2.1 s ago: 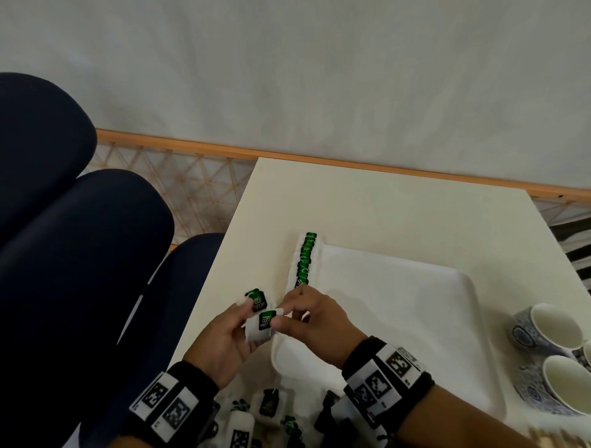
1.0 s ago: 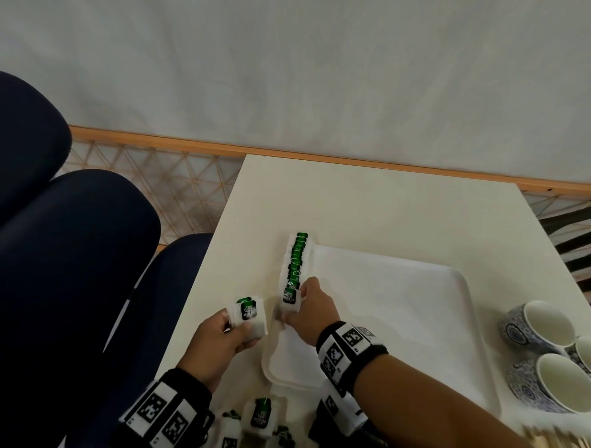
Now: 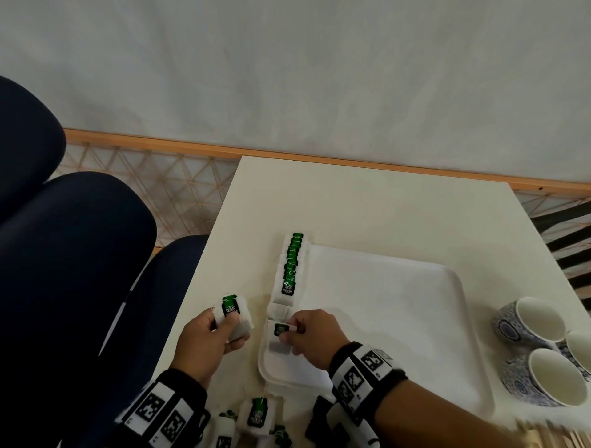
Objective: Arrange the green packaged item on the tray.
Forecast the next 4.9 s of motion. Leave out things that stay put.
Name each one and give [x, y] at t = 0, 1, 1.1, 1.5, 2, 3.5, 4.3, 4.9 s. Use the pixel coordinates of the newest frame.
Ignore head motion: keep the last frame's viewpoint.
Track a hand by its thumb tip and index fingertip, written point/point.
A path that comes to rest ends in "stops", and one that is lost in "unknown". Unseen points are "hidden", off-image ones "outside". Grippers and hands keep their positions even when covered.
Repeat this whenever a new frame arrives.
white tea bag with green tag: [280, 333] [286, 319] [281, 316] [284, 307] [281, 302] hidden hidden hidden
white tea bag with green tag: [233, 312] [231, 315] [231, 315] [231, 315] [250, 316] [282, 310] [282, 302] hidden
white tea bag with green tag: hidden hidden hidden hidden hidden [229, 299] [271, 323] [281, 315]
left hand: [234, 314]/[241, 315] [232, 318]/[239, 318] [232, 319]/[238, 318] [232, 319]/[239, 319] [246, 318]/[251, 324] [225, 299]/[234, 309] [259, 318]/[259, 335] [238, 315]/[240, 327]
right hand: [282, 333]/[288, 339] [285, 319]/[283, 303] [286, 317]/[291, 324] [278, 319]/[298, 301] [275, 304]/[295, 294] [275, 327]/[298, 308] [274, 325]/[287, 333] [274, 323]/[298, 312]

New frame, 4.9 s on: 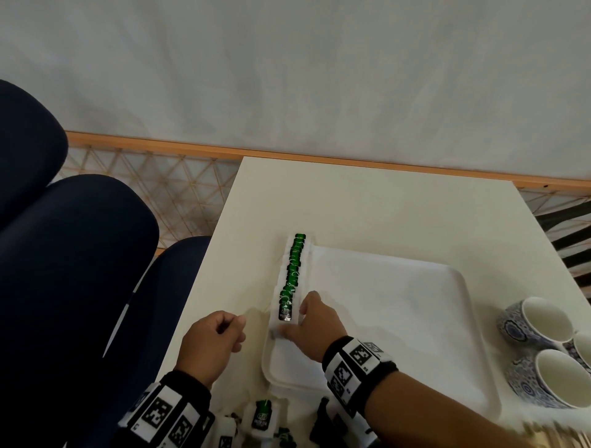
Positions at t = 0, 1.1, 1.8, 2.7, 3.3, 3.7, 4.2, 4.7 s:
white tea bag with green tag: hidden [259, 416] [252, 428] [301, 335] [286, 332] [290, 368] [285, 323] [284, 323]
white tea bag with green tag: hidden hidden [220, 446] [228, 362] [231, 347] [235, 347] stops
white tea bag with green tag: hidden hidden hidden [223, 405] [230, 388] [235, 388] stops
left hand: [241, 317]/[243, 329] [211, 400]/[211, 404] outside/[238, 407] [225, 363]/[232, 369] [229, 348]/[231, 359] [232, 347]/[235, 358] [234, 347]/[229, 363] [235, 347]/[236, 359]
right hand: [277, 325]/[301, 313] [257, 447]/[264, 389] [257, 434]/[256, 412] [301, 332]/[310, 343] [284, 334]/[299, 340] [287, 368]/[297, 366] [285, 322]/[293, 329] [279, 340]/[294, 311]

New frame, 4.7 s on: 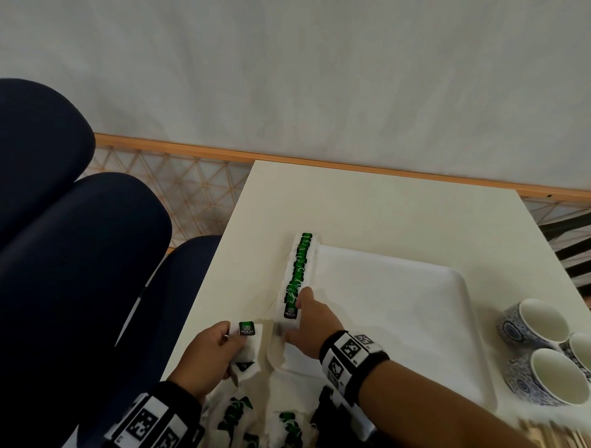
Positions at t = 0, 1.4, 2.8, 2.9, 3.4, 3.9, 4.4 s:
white tea bag with green tag: [247, 333] [286, 319] [288, 308] [288, 308] hidden hidden hidden
white tea bag with green tag: [245, 369] [252, 345] [290, 329] [289, 327] [285, 327] stops
left hand: [243, 334]/[244, 346] [248, 346]/[253, 335] [242, 324]/[245, 328] [239, 326]/[241, 330] [197, 351]/[200, 354] outside/[186, 445] outside
right hand: [284, 330]/[299, 304] [295, 319]/[304, 325] [296, 333]/[304, 342] [295, 329]/[300, 338] [280, 337]/[303, 318] [228, 442]/[239, 412] outside/[233, 428]

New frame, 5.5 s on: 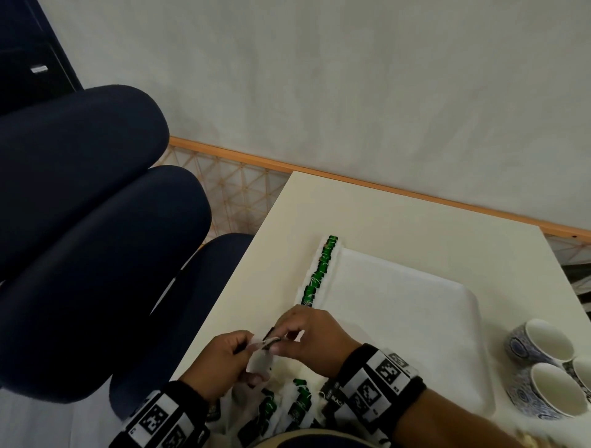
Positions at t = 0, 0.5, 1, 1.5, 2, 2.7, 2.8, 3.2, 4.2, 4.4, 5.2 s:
white tea bag with green tag: [263, 353] [307, 318] [308, 317] [305, 309] hidden hidden hidden hidden hidden hidden hidden
white tea bag with green tag: hidden [257, 331] [259, 332] [266, 333] [299, 316] [306, 318] [305, 317] [304, 315] hidden hidden hidden
white tea bag with green tag: [219, 348] [219, 348] [219, 348] [219, 348] [219, 348] [219, 348] [219, 348] [220, 346] [312, 323] [308, 323] [306, 315]
left hand: [260, 346]/[258, 359] [249, 334]/[256, 340] [250, 336]/[258, 340] [256, 336]/[263, 342] [259, 329]/[263, 328] [206, 345]/[204, 337] [211, 358]/[204, 346] [225, 354]/[215, 339] [252, 326]/[255, 329] [249, 339]/[250, 345] [259, 369]/[252, 351]
right hand: [269, 344]/[266, 341] [310, 314]/[311, 313] [302, 331]/[313, 308] [296, 317]/[312, 295] [297, 322]/[312, 332] [296, 329]/[315, 312] [299, 330]/[315, 311] [298, 324]/[318, 309] [309, 327]/[324, 338] [301, 327]/[321, 335] [302, 314]/[321, 302]

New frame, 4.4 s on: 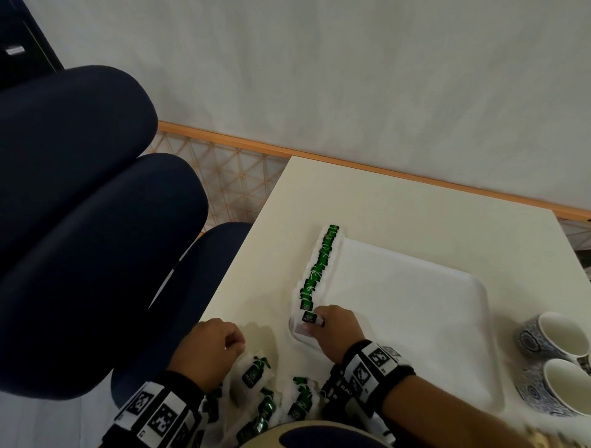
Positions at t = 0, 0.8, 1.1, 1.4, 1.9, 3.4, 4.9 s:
white tea bag with green tag: [251, 377] [253, 368] [256, 366] [261, 362] [266, 356] [308, 325] [309, 315]
white tea bag with green tag: hidden hidden hidden hidden hidden [263, 358] [286, 347]
left hand: [245, 339]/[247, 345] [257, 369]/[249, 351] [259, 360]/[251, 350] [259, 360]/[250, 360] [270, 360]/[273, 338] [269, 354]/[257, 340] [280, 341]/[271, 346]
right hand: [300, 323]/[321, 332] [302, 311]/[321, 298] [300, 321]/[307, 315] [272, 364]/[270, 352] [267, 372]/[268, 348] [299, 330]/[318, 332] [284, 347]/[291, 350]

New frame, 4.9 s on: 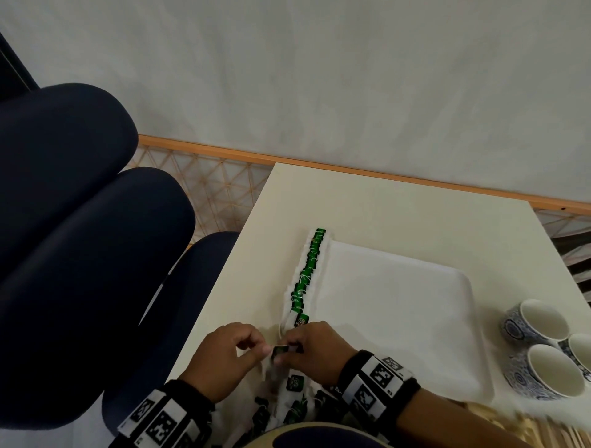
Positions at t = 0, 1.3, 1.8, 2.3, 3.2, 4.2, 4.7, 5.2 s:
white tea bag with green tag: [277, 355] [291, 327] [310, 318] [301, 334] [310, 331] [302, 333] [296, 333] [294, 335]
left hand: [270, 348]/[262, 354] [275, 350]/[273, 346] [261, 359]/[260, 351] [271, 322]/[281, 320] [297, 307]/[299, 300] [292, 307]/[293, 308] [293, 311]/[291, 311] [295, 313]/[290, 316]
right hand: [275, 355]/[282, 357] [296, 322]/[299, 326] [311, 314]/[315, 319] [289, 338]/[296, 342] [304, 335]/[314, 339] [301, 337]/[312, 344] [291, 336]/[307, 343] [288, 336]/[296, 337]

